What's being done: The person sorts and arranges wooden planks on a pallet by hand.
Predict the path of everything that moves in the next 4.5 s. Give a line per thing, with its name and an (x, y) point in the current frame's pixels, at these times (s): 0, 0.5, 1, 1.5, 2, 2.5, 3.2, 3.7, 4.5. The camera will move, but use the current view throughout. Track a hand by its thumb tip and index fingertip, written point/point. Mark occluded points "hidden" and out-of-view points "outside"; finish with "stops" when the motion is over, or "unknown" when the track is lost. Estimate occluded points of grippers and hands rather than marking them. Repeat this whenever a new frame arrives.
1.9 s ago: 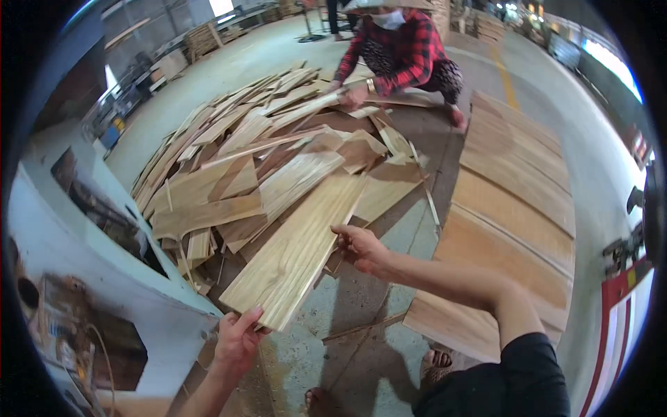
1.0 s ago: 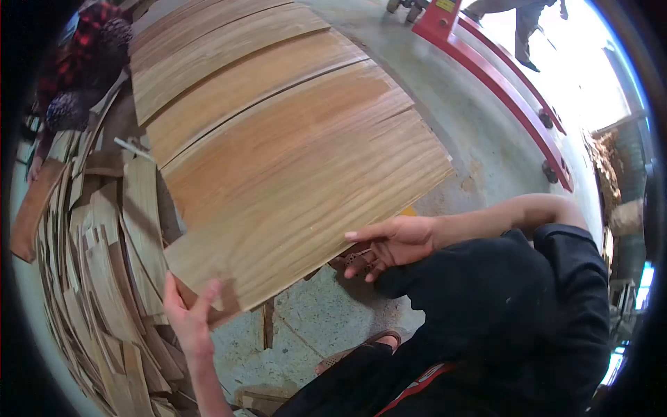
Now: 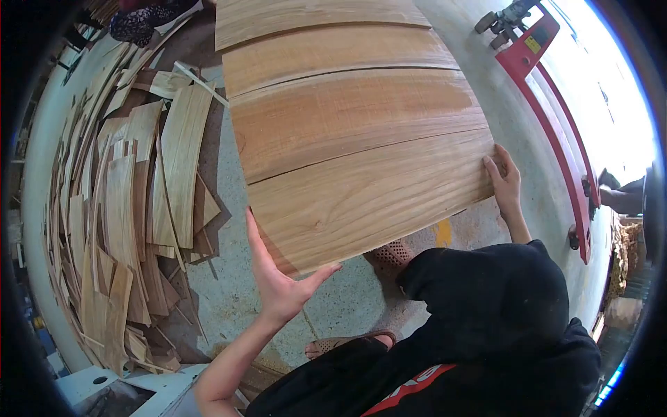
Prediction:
wide pale grained plank: (370, 198) (368, 193) (362, 187) (373, 210) stops
wide tan plank: (182, 162) (182, 162) (182, 162) (182, 162) (182, 162) (151, 263) (21, 217) (144, 177) (124, 294)
narrow pale plank: hidden hidden hidden hidden hidden hidden hidden (147, 8) outside
left hand: (339, 267)/(253, 208) (332, 272)/(239, 208) (299, 273)/(234, 218) (158, 227)/(146, 255) (160, 233)/(159, 240) (150, 327)/(135, 325) unknown
right hand: (487, 159)/(495, 146) (488, 150)/(493, 141) (490, 130)/(491, 126) (219, 147)/(192, 137) (213, 308)/(216, 299) (153, 257)/(119, 247) unknown

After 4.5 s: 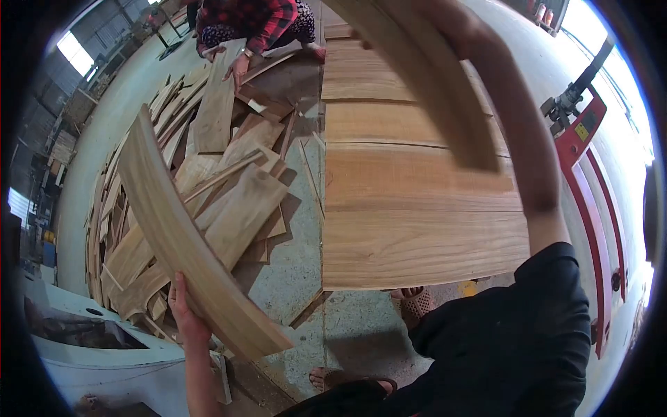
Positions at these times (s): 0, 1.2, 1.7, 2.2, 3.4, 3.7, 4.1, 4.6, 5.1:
wide tan plank: (188, 250) (210, 237) (229, 232) (229, 240) (374, 194) (427, 159) (415, 167) (412, 170) (419, 164)
narrow pale plank: (432, 73) (413, 117) (407, 114) (415, 114) stops
left hand: (177, 276)/(187, 267) (205, 287)/(205, 277) (209, 279)/(209, 269) (213, 281)/(213, 272) (325, 208)/(313, 188) (323, 193)/(301, 146) (350, 193)/(331, 163) (363, 186)/(330, 140) (360, 172)/(333, 139)
right hand: outside (406, 129)/(404, 103) (400, 127)/(399, 98) (323, 129)/(323, 108) (462, 146)/(440, 149) (511, 179)/(499, 181) (513, 185)/(497, 205) (509, 173)/(514, 175) (508, 166)/(509, 172)

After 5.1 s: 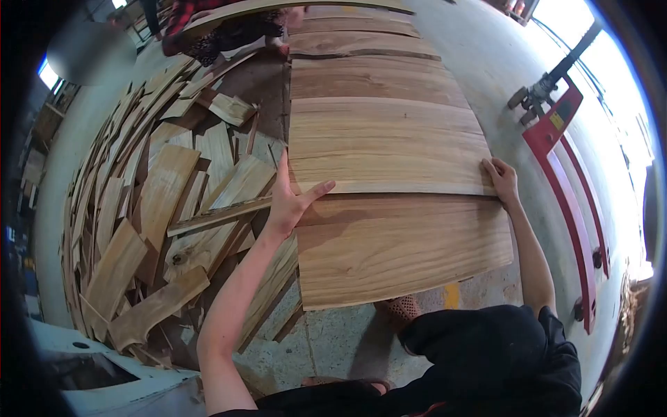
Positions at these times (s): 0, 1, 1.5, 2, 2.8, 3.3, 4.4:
left hand: (332, 183)/(300, 146) (288, 205)/(294, 177) (299, 206)/(305, 177) (279, 188)/(287, 160) (332, 263)/(336, 219) (403, 397)/(405, 355) outside
right hand: (485, 161)/(486, 167) (506, 166)/(490, 167) (498, 168)/(486, 171) (503, 148)/(485, 148) (530, 185)/(504, 184) (562, 279)/(532, 272) outside

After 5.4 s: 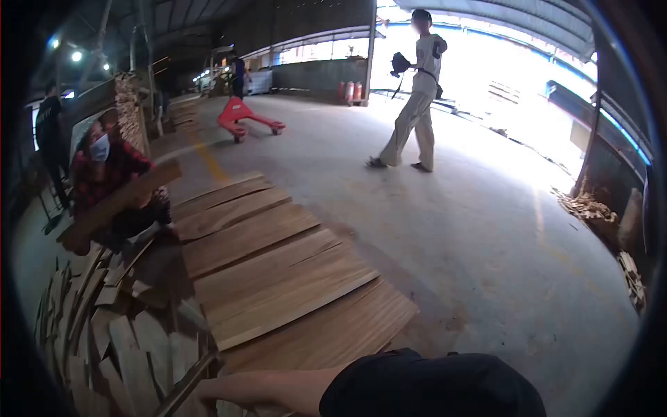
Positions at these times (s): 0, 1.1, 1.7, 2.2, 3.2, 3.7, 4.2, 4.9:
wavy-edged plank with dark knot: hidden (185, 385) (168, 416) outside (182, 362) (330, 350) (321, 381) (136, 334)
wide golden saw-marked plank: hidden hidden (144, 416) outside (116, 317) (298, 392) (300, 343) (300, 350)
left hand: (191, 415)/(171, 403) outside outside outside outside (297, 390)/(255, 334) (288, 416)/(259, 384) (177, 416)/(145, 392)
right hand: (198, 397)/(201, 405) outside (155, 413)/(164, 416) outside (153, 342)/(167, 327) (269, 327)/(286, 325) (304, 312)/(317, 316) (358, 358)/(313, 328)

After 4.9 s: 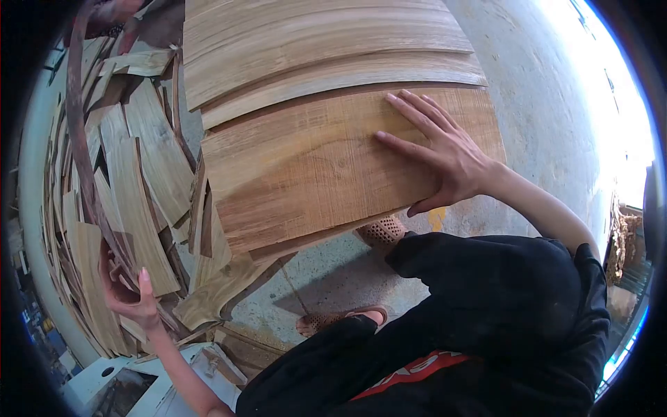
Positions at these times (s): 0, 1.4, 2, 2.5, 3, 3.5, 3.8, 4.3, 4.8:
wavy-edged plank with dark knot: (83, 156) (331, 134) outside outside (226, 39) (228, 45) (258, 29) (273, 24) (273, 24)
wide golden saw-marked plank: (339, 167) (404, 200) stops
plank with dark bark edge: (218, 230) (218, 230) (218, 230) (218, 230) (224, 223) (152, 273) (119, 303) (180, 160) (375, 135)
left hand: (139, 269)/(102, 244) (215, 231)/(158, 169) (238, 300)/(199, 266) (223, 279)/(183, 263) (236, 295)/(190, 277) (199, 333)/(150, 329) (192, 351)/(162, 348) (192, 340)/(103, 309) (255, 202)/(190, 202)
right hand: (416, 209)/(376, 134) (440, 154)/(428, 80) (399, 71)/(382, 7) (392, 69)/(380, 1) (374, 85)/outside (335, 69)/outside (331, 44)/outside unknown

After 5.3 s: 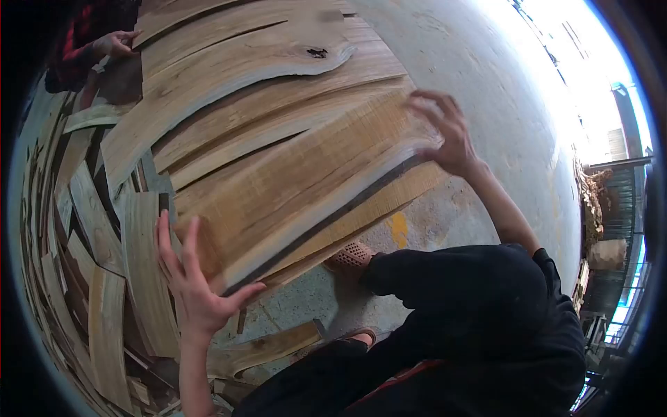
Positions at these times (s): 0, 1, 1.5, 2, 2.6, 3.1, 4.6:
wavy-edged plank with dark knot: (219, 78) (219, 78) (220, 75) (322, 211) (316, 214) (311, 204) hidden
plank with dark bark edge: (313, 188) (313, 184) (294, 160) (294, 160) (294, 160) (294, 160) hidden
narrow curved-edge plank: (266, 349) (266, 349) (266, 349) (266, 349) (266, 349) (266, 349) (225, 346)
left hand: (261, 280)/(196, 218) (165, 249)/(135, 218) (110, 150)/(99, 149) (289, 290)/(198, 249) (224, 247)/(182, 217) (221, 249)/(172, 225) (221, 373)/(190, 359)
right hand: (405, 142)/(407, 96) (435, 104)/(435, 91) (318, 20)/(338, 16) (441, 127)/(452, 115) (439, 129)/(441, 134) (445, 134)/(446, 139) (241, 373)/(197, 385)

